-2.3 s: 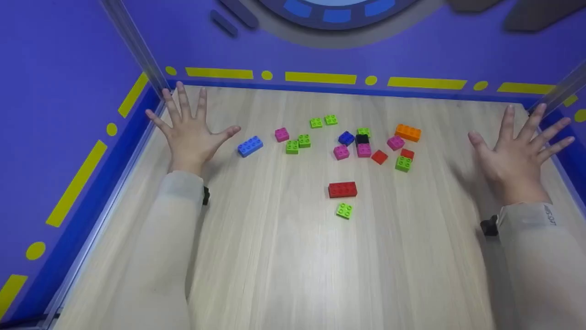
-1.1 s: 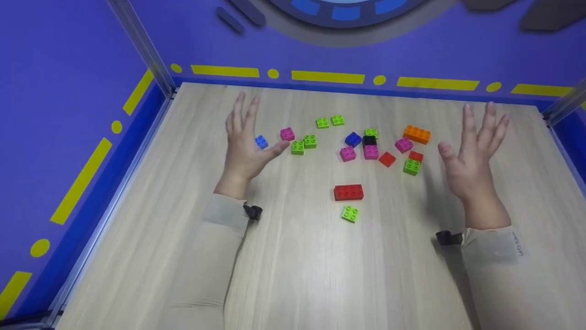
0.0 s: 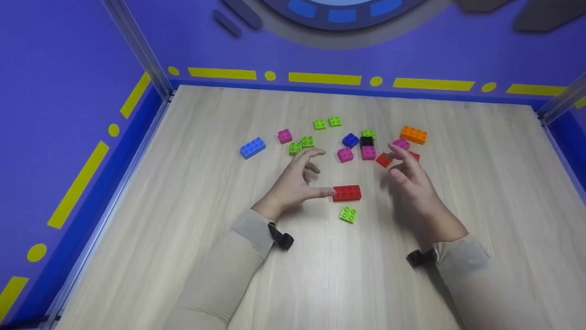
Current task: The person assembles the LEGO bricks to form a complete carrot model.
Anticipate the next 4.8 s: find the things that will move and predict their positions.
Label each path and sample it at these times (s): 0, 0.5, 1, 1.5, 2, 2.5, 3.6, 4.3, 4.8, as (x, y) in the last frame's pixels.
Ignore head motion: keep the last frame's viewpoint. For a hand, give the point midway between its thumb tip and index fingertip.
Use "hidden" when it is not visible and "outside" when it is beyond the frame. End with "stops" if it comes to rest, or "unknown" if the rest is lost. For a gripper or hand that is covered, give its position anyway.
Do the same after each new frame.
left hand: (333, 173) (337, 187) (340, 194) (338, 194) (337, 196) (339, 206) (348, 209) stops
right hand: (392, 161) (368, 191) (355, 222) (356, 218) stops

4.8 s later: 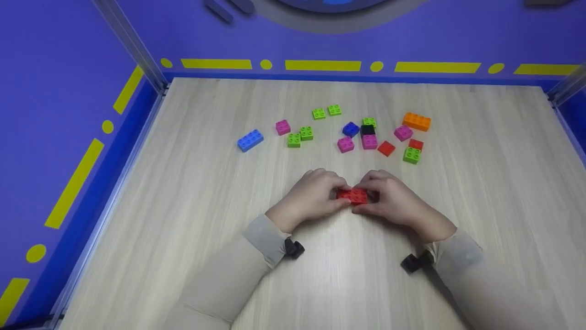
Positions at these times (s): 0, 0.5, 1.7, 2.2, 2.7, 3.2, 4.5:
long light blue brick: (250, 140) (250, 140) (250, 140) (254, 138) (283, 135) (309, 148) (338, 179)
left hand: (352, 201) (353, 201) (255, 143) (258, 143) (285, 141) (312, 152) (342, 182)
right hand: (355, 206) (355, 205) (354, 196) (356, 194) (356, 190) stops

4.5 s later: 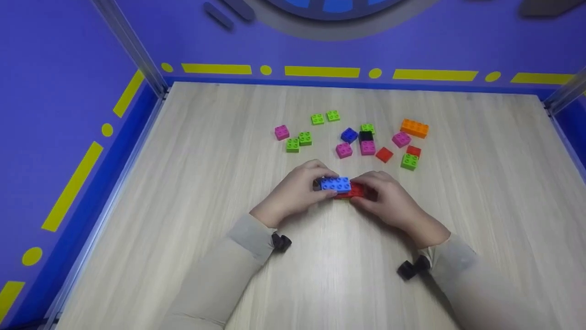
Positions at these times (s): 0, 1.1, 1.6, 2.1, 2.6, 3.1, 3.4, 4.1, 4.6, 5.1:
long orange brick: (415, 128) (415, 128) (415, 128) (415, 128) (414, 127) (415, 130) (419, 129) (410, 129) (385, 148) (371, 170)
right hand: (353, 194) (354, 194) (365, 180) (413, 126) (423, 129) (425, 139) (430, 137) (415, 134) (392, 154) (380, 176)

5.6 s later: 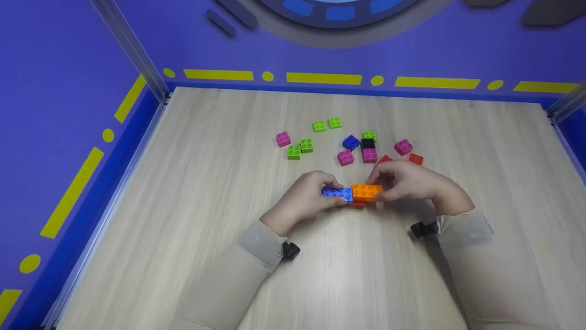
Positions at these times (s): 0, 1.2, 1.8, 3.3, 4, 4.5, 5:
small lime green brick: (293, 152) (293, 152) (293, 152) (305, 162) (324, 177) (328, 183) (328, 183)
left hand: (348, 200) (347, 199) (301, 160) (308, 167) (329, 182) (334, 188) (335, 189)
right hand: (376, 197) (364, 198) (364, 198) (363, 196) stops

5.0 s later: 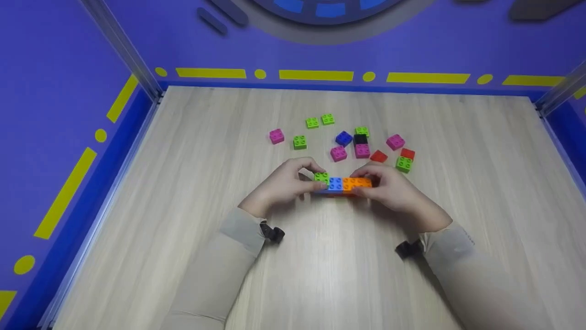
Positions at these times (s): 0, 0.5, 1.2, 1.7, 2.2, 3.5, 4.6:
small lime green brick: (404, 164) (404, 164) (404, 164) (404, 164) (403, 163) (387, 163) (367, 180)
right hand: (354, 188) (354, 187) (380, 161) (407, 153) (406, 166) (386, 168) (368, 183)

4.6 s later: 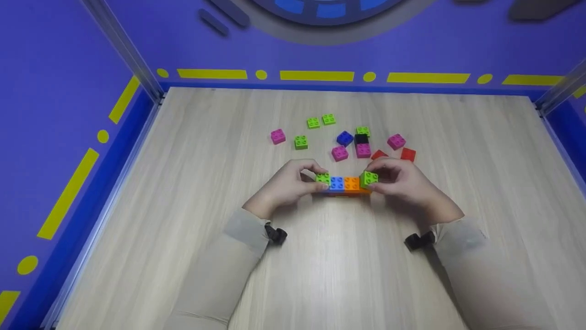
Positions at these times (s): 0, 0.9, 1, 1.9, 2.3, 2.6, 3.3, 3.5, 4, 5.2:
small pink brick: (278, 137) (278, 137) (278, 137) (278, 137) (278, 137) (278, 137) (279, 136) (278, 137) (287, 136) (336, 168)
left hand: (331, 185) (331, 185) (331, 185) (313, 162) (284, 146) (277, 138) (279, 139) (280, 139) (290, 139) (338, 172)

